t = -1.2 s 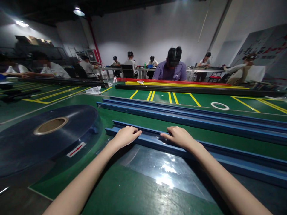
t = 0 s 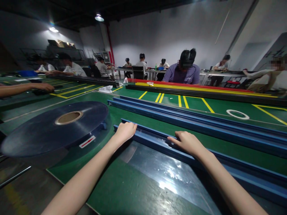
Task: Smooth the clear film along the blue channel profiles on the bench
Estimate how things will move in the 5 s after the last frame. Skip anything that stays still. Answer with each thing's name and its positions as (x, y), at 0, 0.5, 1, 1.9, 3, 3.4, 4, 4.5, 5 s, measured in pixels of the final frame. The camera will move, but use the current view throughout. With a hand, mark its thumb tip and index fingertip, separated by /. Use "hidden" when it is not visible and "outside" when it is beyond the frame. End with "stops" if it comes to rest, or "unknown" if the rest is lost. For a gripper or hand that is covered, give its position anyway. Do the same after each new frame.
blue channel profile: (187, 153) (188, 153) (188, 153) (186, 153) (204, 159) (212, 163) (202, 143) (194, 137) (190, 133)
left hand: (136, 126)/(134, 130) (130, 122)/(128, 127) (130, 121)/(125, 126) (155, 137)/(158, 130) (198, 153)/(197, 142) (213, 159)/(205, 149) (174, 128)/(174, 125) (163, 121)/(165, 116) (164, 118)/(163, 114)
right hand: (169, 137)/(177, 142) (169, 137)/(176, 142) (168, 137)/(176, 142) (168, 137)/(176, 141) (211, 146)/(213, 151) (232, 152)/(230, 154) (238, 158)/(236, 142) (233, 151)/(235, 136) unknown

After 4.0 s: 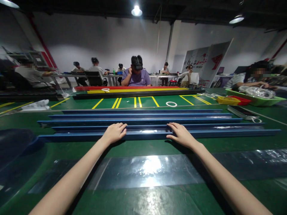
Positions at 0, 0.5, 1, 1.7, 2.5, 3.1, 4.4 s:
blue channel profile: (150, 133) (145, 130) (143, 127) (144, 122) stops
blue channel profile: (143, 113) (143, 113) (143, 113) (143, 113) (145, 111) (144, 111) (150, 119)
left hand: (125, 130)/(127, 126) (115, 126)/(117, 121) (116, 123)/(117, 119) (115, 119)/(116, 116) (142, 109)/(142, 106) (145, 109)/(143, 107) (148, 119)/(146, 110)

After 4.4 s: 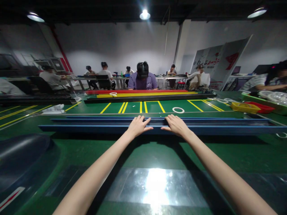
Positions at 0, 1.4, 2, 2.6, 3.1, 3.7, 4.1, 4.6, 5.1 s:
blue channel profile: (155, 127) (151, 140) (141, 141) (124, 141) (113, 140) (96, 138) (91, 138) (89, 140) (88, 140)
left hand: (153, 128)/(150, 119) (147, 143)/(144, 132) (163, 139)/(157, 136) (129, 137)/(130, 133) (151, 137)/(152, 133) (144, 136)/(144, 135) (138, 136)/(138, 134) stops
right hand: (161, 127)/(165, 121) (154, 143)/(158, 135) (179, 139)/(178, 133) (188, 137)/(187, 137) (174, 136)/(173, 139) (164, 134)/(164, 134) (173, 137)/(172, 138) stops

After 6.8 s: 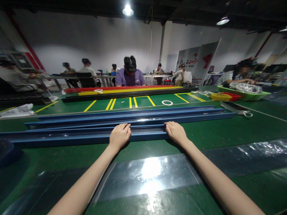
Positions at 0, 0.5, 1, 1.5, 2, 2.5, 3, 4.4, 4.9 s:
clear film strip: (137, 177) (137, 177) (137, 177) (137, 177) (139, 175) (139, 172) (139, 150) (124, 126) (111, 130)
left hand: (129, 128)/(131, 125) (133, 131)/(135, 127) (149, 150)/(143, 150) (140, 172)/(141, 161) (141, 167)/(140, 163) (141, 160)/(139, 161) (135, 146)/(133, 145) (100, 112)/(87, 119) (97, 115)/(86, 120)
right hand: (166, 125)/(164, 125) (166, 123)/(165, 122) (165, 134)/(166, 137) (170, 163)/(167, 157) (169, 161)/(169, 159) (169, 156)/(168, 158) (169, 142)/(166, 143) (171, 126)/(171, 117) (163, 132)/(161, 125)

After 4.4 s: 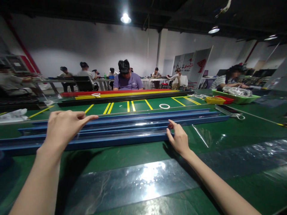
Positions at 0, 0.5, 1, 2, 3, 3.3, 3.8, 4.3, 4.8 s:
clear film strip: (121, 131) (109, 135) (102, 139) (89, 140) stops
left hand: (97, 118)/(84, 124) (94, 120)/(83, 125) (102, 126)/(97, 126) (122, 141)/(121, 133) (126, 144)/(122, 133) (133, 149)/(137, 134) (126, 143)/(119, 138) (132, 147)/(133, 134) (131, 143)/(128, 132)
right hand: (168, 129)/(168, 121) (161, 136)/(158, 129) (158, 138)/(158, 129) (165, 131)/(166, 131) stops

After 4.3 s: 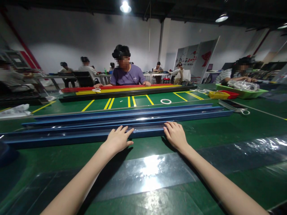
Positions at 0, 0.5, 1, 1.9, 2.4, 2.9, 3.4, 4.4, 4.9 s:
left hand: (133, 141)/(134, 129) (131, 137)/(129, 127) (130, 138)/(129, 130) (131, 135)/(126, 133) (140, 139)/(138, 129) (131, 132)/(123, 132) (134, 135)/(130, 132) (136, 136)/(135, 130) (130, 133)/(125, 133)

